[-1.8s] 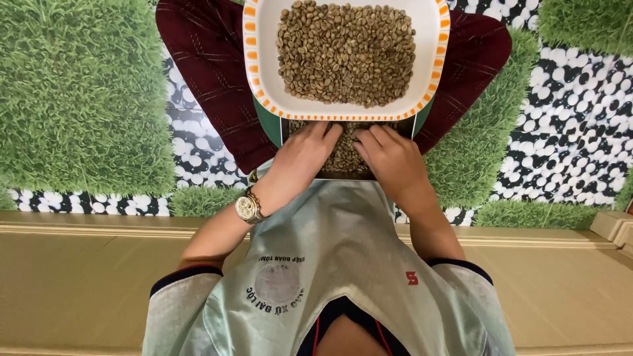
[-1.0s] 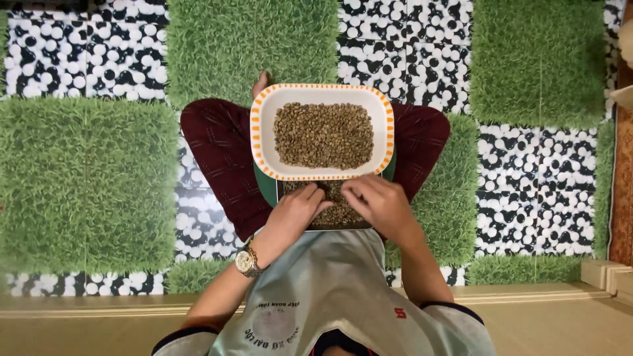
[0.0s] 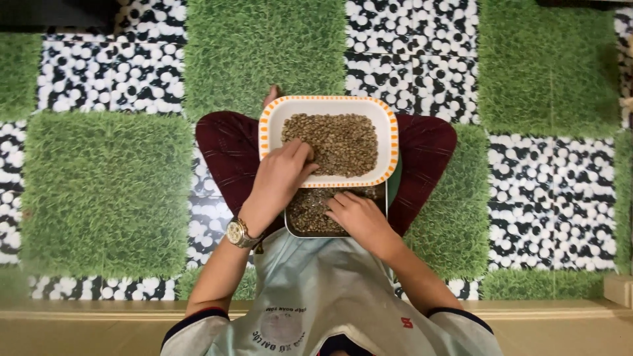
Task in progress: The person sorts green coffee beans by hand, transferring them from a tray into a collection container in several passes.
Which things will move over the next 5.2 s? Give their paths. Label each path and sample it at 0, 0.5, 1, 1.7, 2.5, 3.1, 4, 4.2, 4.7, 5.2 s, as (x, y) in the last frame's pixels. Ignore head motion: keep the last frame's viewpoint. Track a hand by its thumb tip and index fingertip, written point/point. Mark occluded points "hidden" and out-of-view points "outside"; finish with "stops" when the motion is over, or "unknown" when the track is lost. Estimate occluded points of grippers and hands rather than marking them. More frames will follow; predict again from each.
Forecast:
left hand: (315, 167)/(306, 160) (320, 205)/(320, 202) (310, 206)/(318, 200) (320, 205)/(329, 199) (317, 200)/(313, 193) (310, 197)/(316, 193) (314, 200)/(324, 192) (310, 202)/(323, 193) (314, 200)/(322, 194) (323, 202)/(321, 199)
right hand: (328, 210)/(331, 205) (337, 210)/(340, 210) (350, 171)/(351, 162) (347, 206)/(348, 206) (362, 188)/(364, 177) (346, 199)/(350, 196) (342, 203)/(344, 192) (340, 201)/(339, 191) (337, 200)/(337, 195) (342, 190)/(335, 181)

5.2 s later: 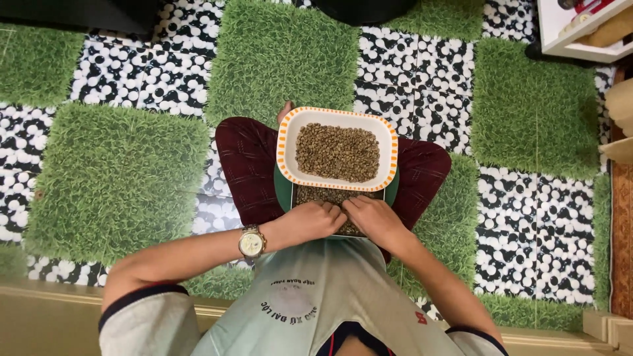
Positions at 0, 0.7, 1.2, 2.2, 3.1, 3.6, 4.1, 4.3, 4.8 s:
left hand: (336, 217)/(334, 214) (339, 207)/(344, 206) (320, 208)/(321, 208) (292, 178)/(290, 177) (335, 215)/(332, 215) (294, 221)/(298, 213) unknown
right hand: (352, 211)/(346, 202) (350, 211)/(349, 215) (341, 211)/(342, 208) (339, 224)/(341, 208) (297, 321)/(259, 307) (292, 251)/(271, 258) (299, 234)/(281, 236) (300, 231)/(282, 233) (335, 255)/(324, 250)

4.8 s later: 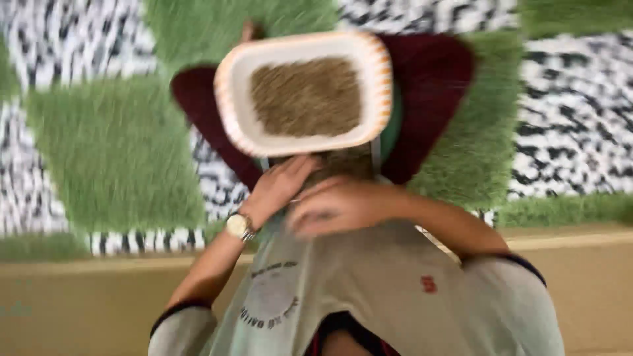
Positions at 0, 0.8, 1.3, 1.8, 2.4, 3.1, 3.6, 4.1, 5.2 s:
left hand: (313, 181)/(315, 163) (296, 168)/(295, 170) (299, 174)/(290, 178) (289, 128)/(275, 112) (314, 170)/(309, 162) (303, 171)/(305, 169) (265, 106)/(262, 104) (262, 105)/(266, 99) (288, 185)/(296, 171)
right hand: (301, 232)/(288, 228) (319, 161)/(320, 157) (319, 160)/(325, 159) (326, 125)/(327, 121) (325, 164)/(324, 158) (324, 160)/(325, 159) (323, 159)/(325, 152) (323, 156)/(326, 154) (336, 150)/(336, 144)

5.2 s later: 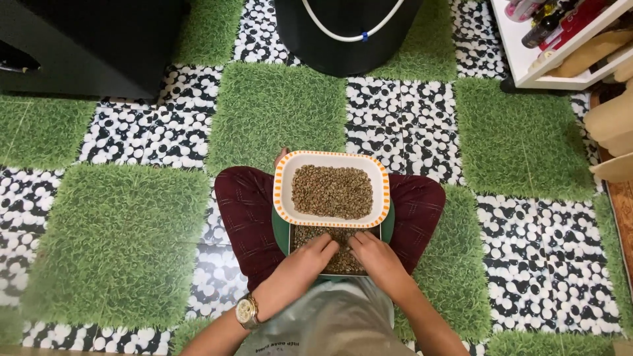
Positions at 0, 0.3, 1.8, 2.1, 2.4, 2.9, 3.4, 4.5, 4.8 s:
left hand: (321, 261)/(331, 249) (317, 258)/(325, 249) (315, 208)/(318, 198) (310, 198)/(320, 196) (319, 205)/(323, 198) (322, 246)/(326, 239) (319, 246)/(328, 239) (323, 197)/(328, 192) (320, 195)/(323, 191)
right hand: (355, 252)/(355, 247) (352, 252)/(353, 248) (348, 260)/(350, 252) (341, 249)/(341, 238) (340, 246)/(343, 242) (352, 207)/(353, 205) (348, 244)/(350, 237) (341, 246)/(340, 240) (344, 217)/(345, 215)

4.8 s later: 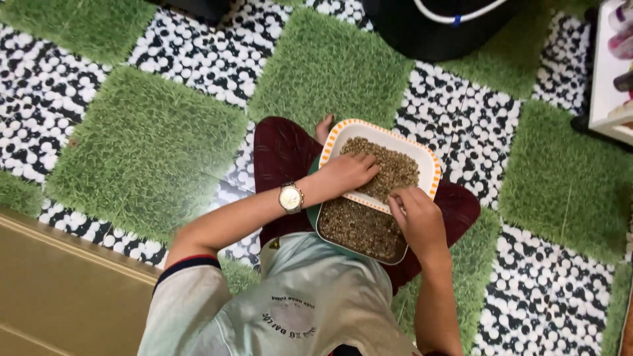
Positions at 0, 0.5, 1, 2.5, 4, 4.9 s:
left hand: (365, 169)/(369, 167) (351, 211)/(351, 210) (341, 210)/(344, 200) (362, 216)/(366, 217) (353, 223)/(352, 202) (362, 223)/(357, 223)
right hand: (390, 198)/(392, 197) (383, 197)/(386, 194) (361, 230)/(373, 212) (370, 223)/(374, 225) (365, 239)/(379, 211) (367, 233)/(369, 224)

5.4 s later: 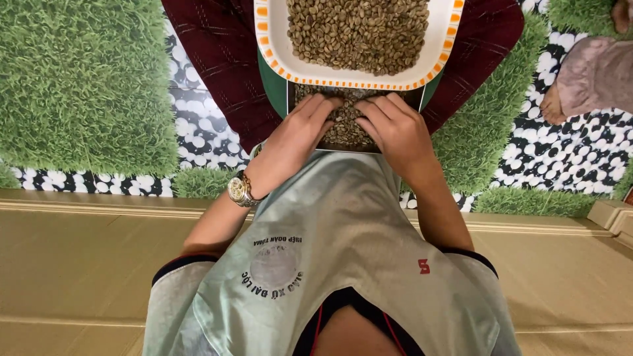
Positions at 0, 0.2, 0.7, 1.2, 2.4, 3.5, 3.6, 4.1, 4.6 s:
pinch of green coffee beans: hidden hidden hidden (342, 115) (365, 82) (365, 20) (362, 8) hidden hidden
left hand: (336, 118)/(343, 102) (335, 119)/(344, 102) (336, 118)/(345, 107) (339, 123)/(346, 112) (353, 87)/(369, 72) (348, 29)/(366, 12) (351, 19)/(364, 4) (323, 36)/(324, 26) (326, 123)/(327, 124)
right hand: (358, 115)/(357, 102) (355, 113)/(355, 106) (353, 113)/(352, 109) (352, 115)/(356, 116) (364, 78)/(365, 75) (388, 89)/(389, 84) (376, 110)/(378, 109) (355, 120)/(345, 100) (355, 113)/(352, 108)

